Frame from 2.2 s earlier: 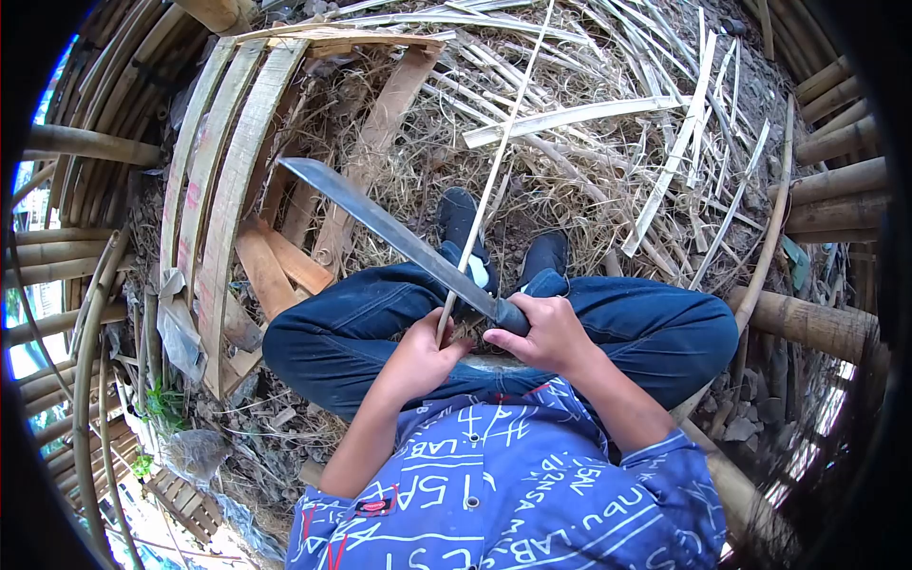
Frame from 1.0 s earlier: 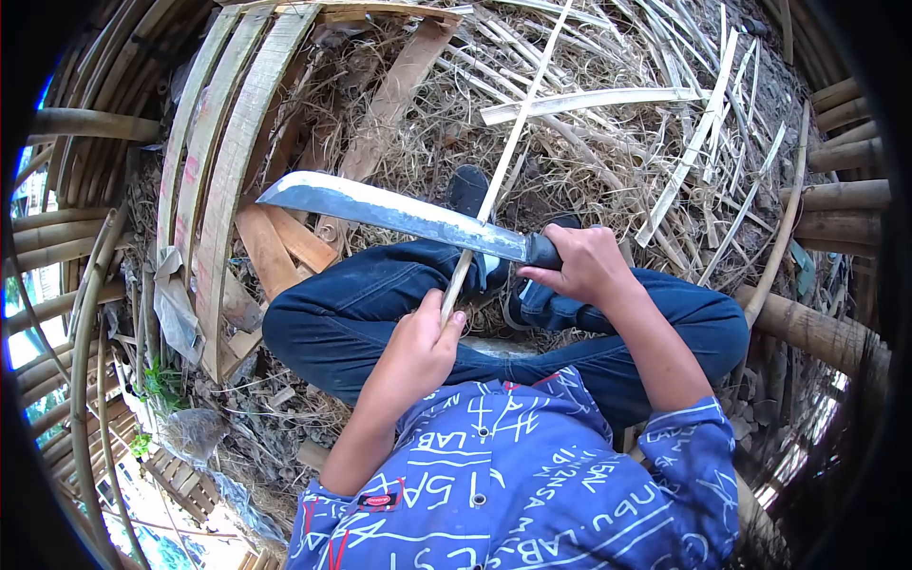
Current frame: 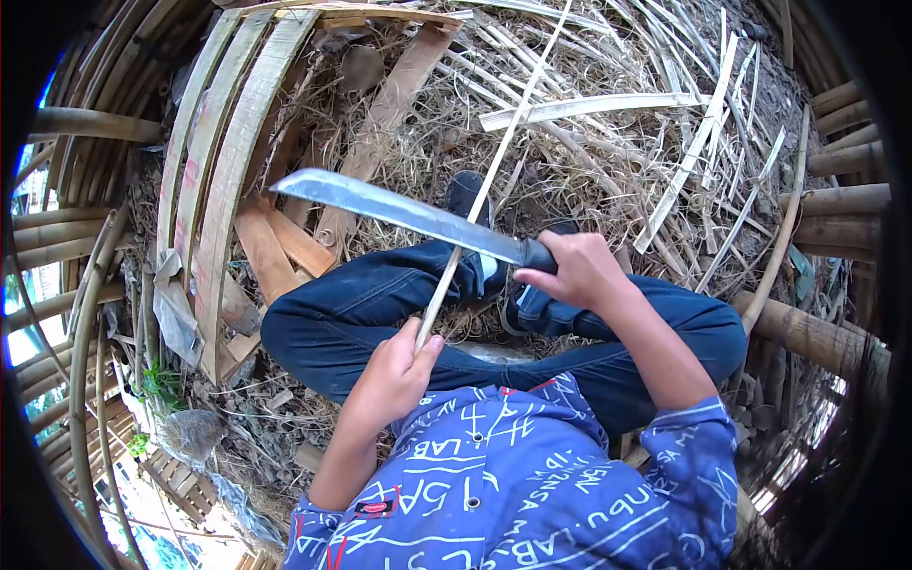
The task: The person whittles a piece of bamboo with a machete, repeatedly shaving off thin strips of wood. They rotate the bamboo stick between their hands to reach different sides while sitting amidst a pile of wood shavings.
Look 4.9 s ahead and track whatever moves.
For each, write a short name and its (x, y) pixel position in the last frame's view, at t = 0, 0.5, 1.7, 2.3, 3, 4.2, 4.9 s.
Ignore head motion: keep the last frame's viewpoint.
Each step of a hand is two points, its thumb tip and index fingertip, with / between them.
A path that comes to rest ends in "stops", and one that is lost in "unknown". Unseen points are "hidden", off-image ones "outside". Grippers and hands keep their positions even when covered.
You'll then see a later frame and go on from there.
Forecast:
machete: (425, 219) (500, 118) (412, 254) (529, 131) (488, 132) (434, 188) (490, 124)
long bamboo strip: (492, 170) (481, 195) (494, 196) (480, 206) (477, 199) (486, 198) (474, 213)
left hand: (439, 336)/(426, 345) (405, 393)/(393, 398) (430, 368)/(415, 372) (403, 394)/(392, 398) (405, 381)/(389, 387) (413, 379)/(398, 380) (397, 407)/(382, 405)
right hand: (516, 273)/(551, 254) (568, 173)/(589, 174) (499, 318)/(534, 297) (582, 194)/(603, 198) (543, 247)/(550, 251) (515, 248)/(544, 235) (552, 187)/(578, 190)

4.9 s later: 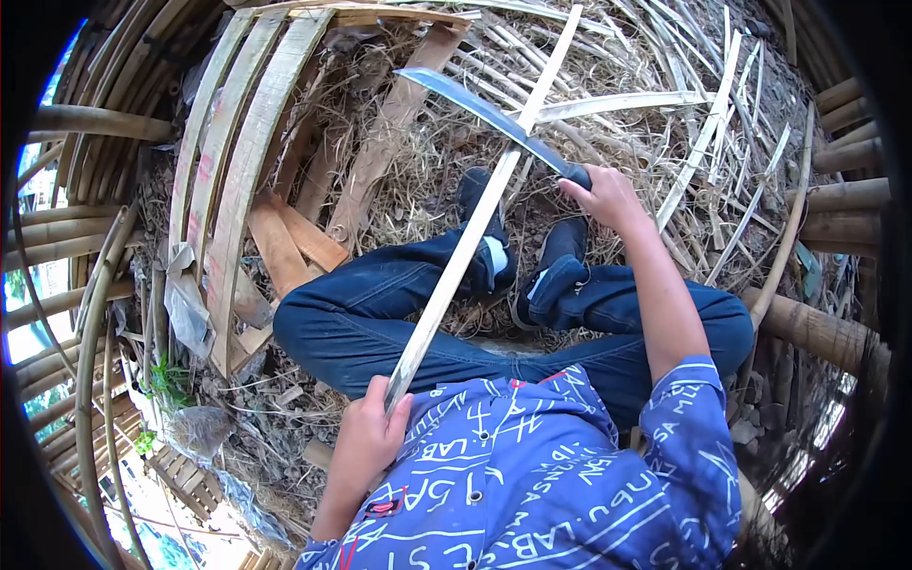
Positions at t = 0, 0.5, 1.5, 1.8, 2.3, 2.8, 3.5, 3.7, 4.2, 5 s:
machete: (500, 120) (459, 177) (507, 127) (552, 111) (586, 113) (609, 98) (780, 126) (745, 98) (688, 60) (693, 118)
long bamboo strip: (486, 204) (479, 203) (467, 205) (456, 222) (475, 216) (516, 198) (486, 207) (466, 174) (462, 150) (519, 210)
left hand: (409, 395)/(394, 393) (396, 398)/(375, 404) (368, 403)/(354, 412) (339, 423)/(333, 426) (344, 422)/(339, 424) (345, 410)/(338, 414) (333, 433)/(329, 432) (343, 411)/(339, 415) (349, 393)/(344, 402) (346, 394)/(340, 396)
right hand: (561, 180)/(586, 184) (537, 228)/(566, 219) (560, 176)/(583, 177) (588, 154)/(609, 164) (639, 154)/(669, 152) (679, 161)/(700, 160) (783, 166)/(782, 185) (754, 166)/(757, 193) (712, 134)/(723, 156) (712, 165)/(724, 184)

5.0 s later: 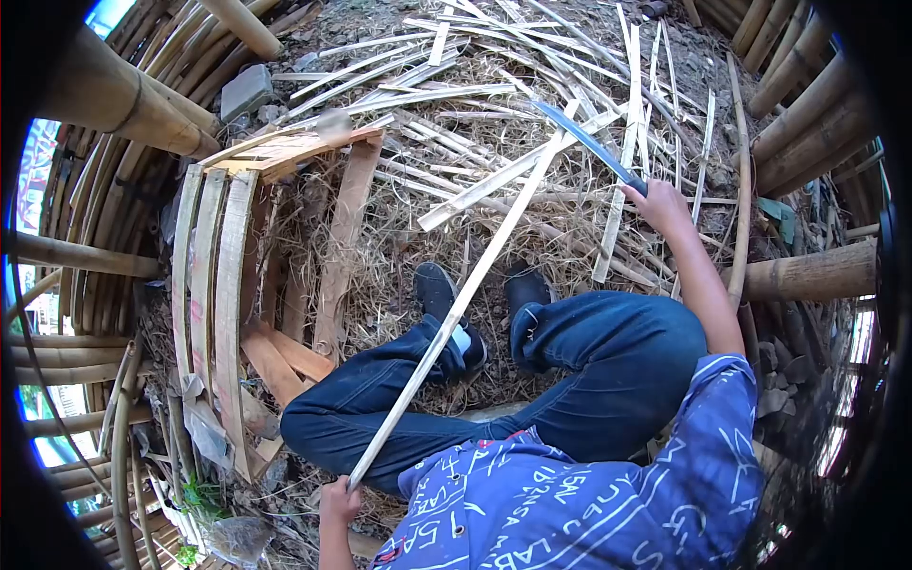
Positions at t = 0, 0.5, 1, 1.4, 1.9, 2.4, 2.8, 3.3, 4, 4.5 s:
machete: (594, 147) (583, 155) (579, 85) (440, 201) (462, 283) (468, 218) (468, 251) (470, 254) (513, 189) (482, 237)
long bamboo strip: (467, 291) (482, 298) (454, 243) (442, 216) (460, 219) (482, 213) (505, 213) (509, 214) (519, 245) (510, 245)
left hand: (355, 482)/(352, 484) (356, 481)/(352, 482) (405, 450)/(406, 457) (434, 403)/(428, 415) (446, 387)/(442, 397) (477, 386)/(460, 394) (482, 391)/(475, 390) (471, 388)/(475, 392) (467, 421)/(463, 424) (452, 429)/(452, 431)
right hand: (624, 183)/(646, 194) (614, 190)/(638, 198) (624, 155)/(644, 167) (550, 181)/(558, 166) (547, 259)/(548, 240) (553, 231)/(559, 215) (565, 241)/(562, 227) (563, 242)/(561, 229) (589, 210)/(591, 199) (575, 230)/(571, 217)

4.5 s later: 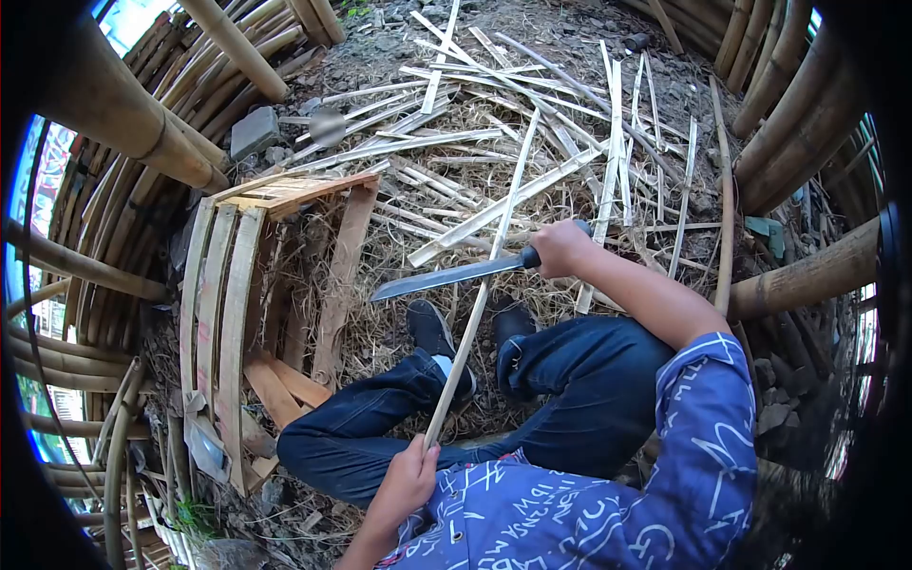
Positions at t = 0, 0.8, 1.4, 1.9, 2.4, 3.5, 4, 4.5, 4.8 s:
machete: (465, 272) (588, 183) (461, 206) (400, 360) (417, 333) (373, 385) (380, 397) (386, 370) (400, 327)
long bamboo strip: (487, 278) (477, 340) (424, 247) (444, 294) (446, 298) (438, 299) (435, 297) (432, 303) (432, 311)
left hand: (434, 446)/(435, 448) (366, 500)/(359, 502) (447, 397)/(435, 397) (460, 424)/(459, 406) (444, 436)/(435, 427) (446, 435)/(445, 432) (434, 426)/(431, 433) stops
right hand: (550, 262)/(547, 251) (628, 211)/(633, 203) (534, 286)/(553, 280) (470, 413)/(500, 402) (465, 394)/(487, 397) (440, 415)/(471, 396) (447, 421)/(480, 399) (457, 393)/(483, 367) (468, 357)/(495, 336)

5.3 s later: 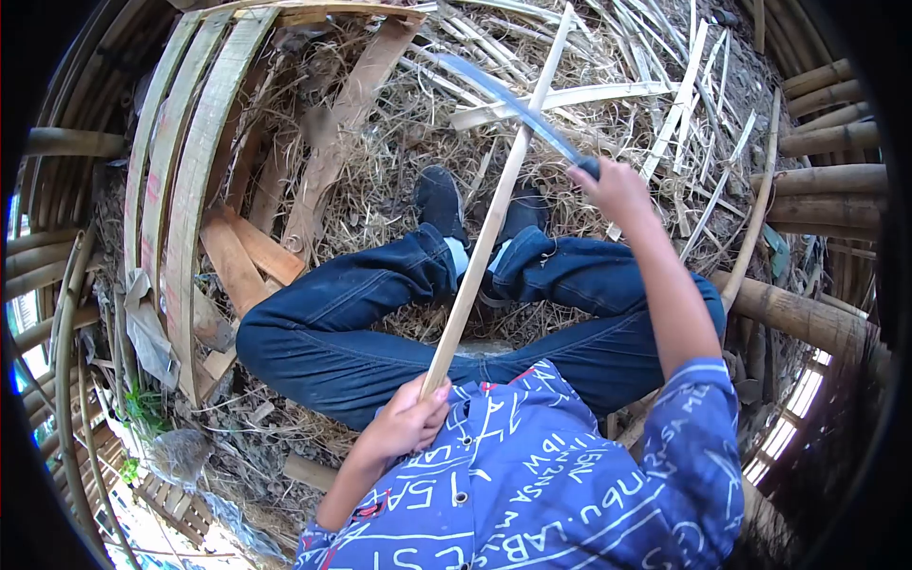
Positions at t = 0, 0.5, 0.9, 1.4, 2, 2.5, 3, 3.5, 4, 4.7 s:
machete: (523, 113) (409, 219) (442, 150) (496, 95) (438, 182) (542, 77) (413, 220) (456, 160) (543, 74) (385, 260)
long bamboo strip: (500, 201) (504, 171) (494, 184) (499, 170) (505, 173) (511, 187) (512, 159) (511, 170) (501, 179) (507, 173)
left hand: (447, 384)/(445, 395) (446, 354)/(444, 365) (442, 367)/(441, 375) (433, 364)/(432, 374) (446, 363)/(444, 372) (442, 380)/(440, 391) (433, 348)/(415, 356) (434, 356)/(412, 360) (421, 377)/(401, 380) (451, 353)/(435, 325)
right hand: (568, 168)/(598, 176) (492, 274)/(530, 262) (514, 202)/(551, 197) (545, 158)/(561, 164) (507, 240)/(543, 234) (577, 134)/(598, 147) (490, 293)/(518, 284) (520, 214)/(555, 207) (567, 128)/(585, 143) (477, 329)/(504, 316)

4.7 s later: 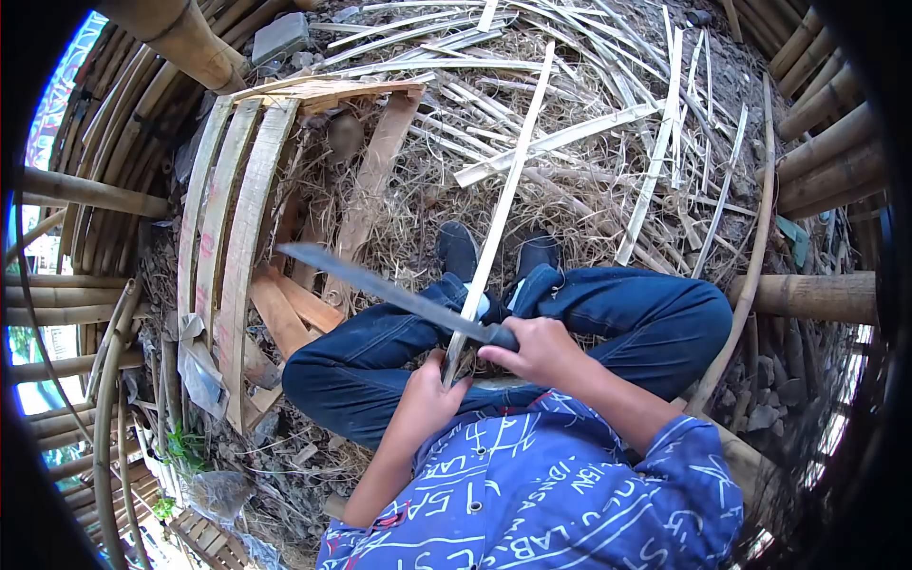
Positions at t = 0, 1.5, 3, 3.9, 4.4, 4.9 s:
machete: (403, 298) (479, 201) (450, 222) (464, 205) (436, 217) (461, 178)
long bamboo strip: (500, 217) (494, 220) (485, 226) (475, 219) (458, 239) (459, 245)
left hand: (467, 376)/(452, 354) (446, 383)/(434, 377) (441, 395)/(435, 407) (404, 370)/(394, 388) (386, 396)/(380, 416) (387, 413)/(386, 432)
right hand: (484, 350)/(510, 340) (522, 255)/(545, 262) (507, 260)/(538, 251) (509, 252)/(532, 257) (490, 254)/(525, 246) (504, 210)/(535, 205)

